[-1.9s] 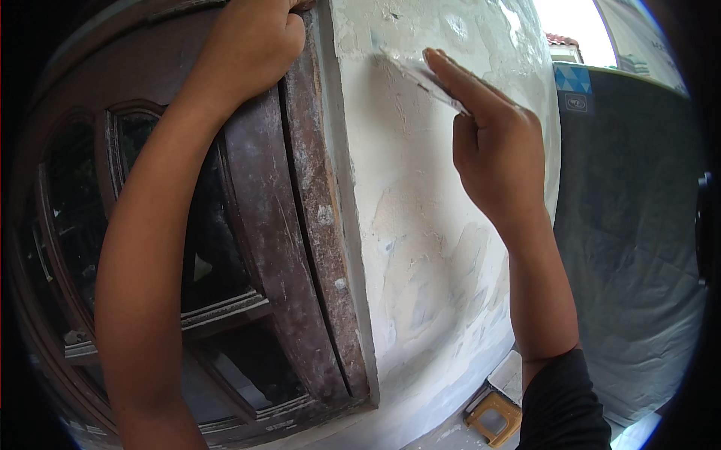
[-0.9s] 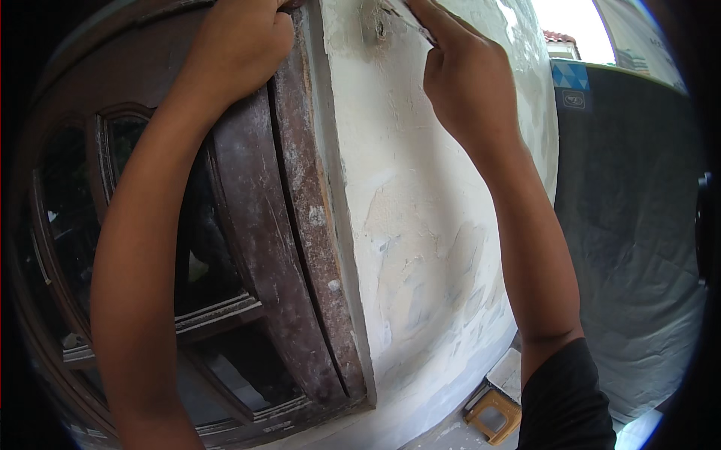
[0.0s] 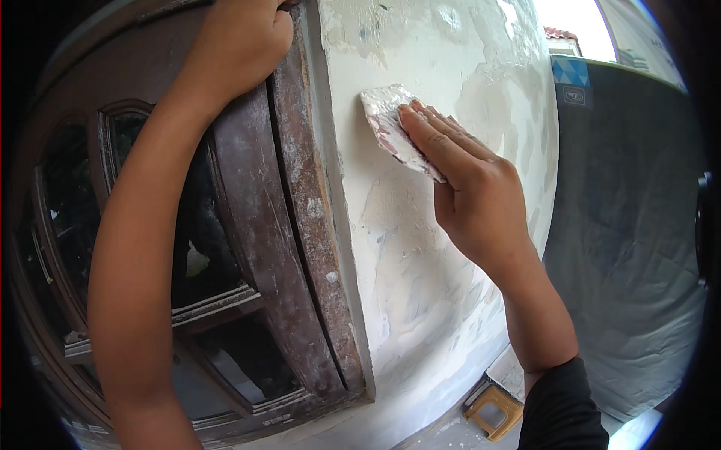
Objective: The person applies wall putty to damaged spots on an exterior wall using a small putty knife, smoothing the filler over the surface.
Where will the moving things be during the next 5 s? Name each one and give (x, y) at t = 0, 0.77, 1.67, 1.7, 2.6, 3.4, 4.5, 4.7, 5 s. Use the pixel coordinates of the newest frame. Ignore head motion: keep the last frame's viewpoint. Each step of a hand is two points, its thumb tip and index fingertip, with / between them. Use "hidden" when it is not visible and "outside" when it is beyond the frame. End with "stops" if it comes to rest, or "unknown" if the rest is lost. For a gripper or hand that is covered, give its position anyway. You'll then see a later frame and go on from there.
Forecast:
red plastic putty scraper: (403, 129) (446, 71) (499, 255) (501, 266) (536, 398) (504, 408) (499, 413) stops
left hand: (278, 6)/outside (271, 15)/outside (273, 85)/(286, 19) (294, 129)/(301, 48) (461, 394)/(464, 395) (474, 418)/(482, 425) unknown
right hand: (444, 147)/(408, 101) (482, 105)/(446, 53) (508, 279)/(500, 239) (513, 288)/(508, 247) (537, 406)/(537, 396) (508, 409)/(508, 407) stops

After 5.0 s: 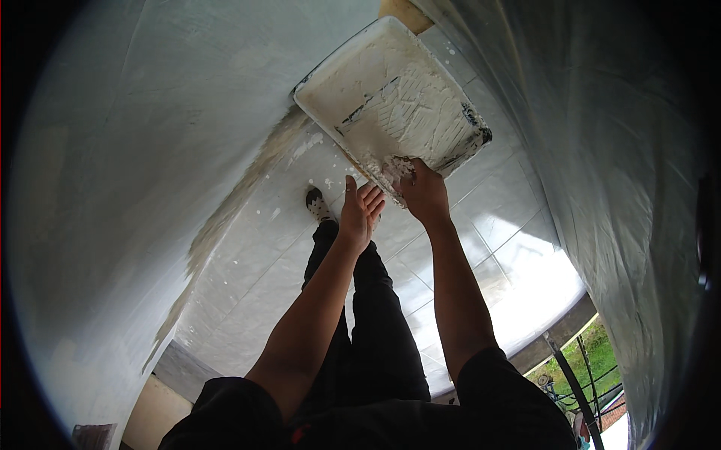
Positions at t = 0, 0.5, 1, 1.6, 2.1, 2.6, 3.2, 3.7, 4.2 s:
red plastic putty scraper: (398, 172) (406, 163) (403, 163) (402, 165) (394, 159) (391, 155) (390, 165) (371, 160) (373, 148)
right hand: (408, 173)/(411, 164) (410, 170)/(413, 160) (409, 169)/(412, 160) (409, 173)/(412, 157) (401, 165)/(403, 153) (399, 161)/(401, 152) (398, 170)/(400, 159) (382, 164)/(384, 151) (380, 152)/(385, 144)

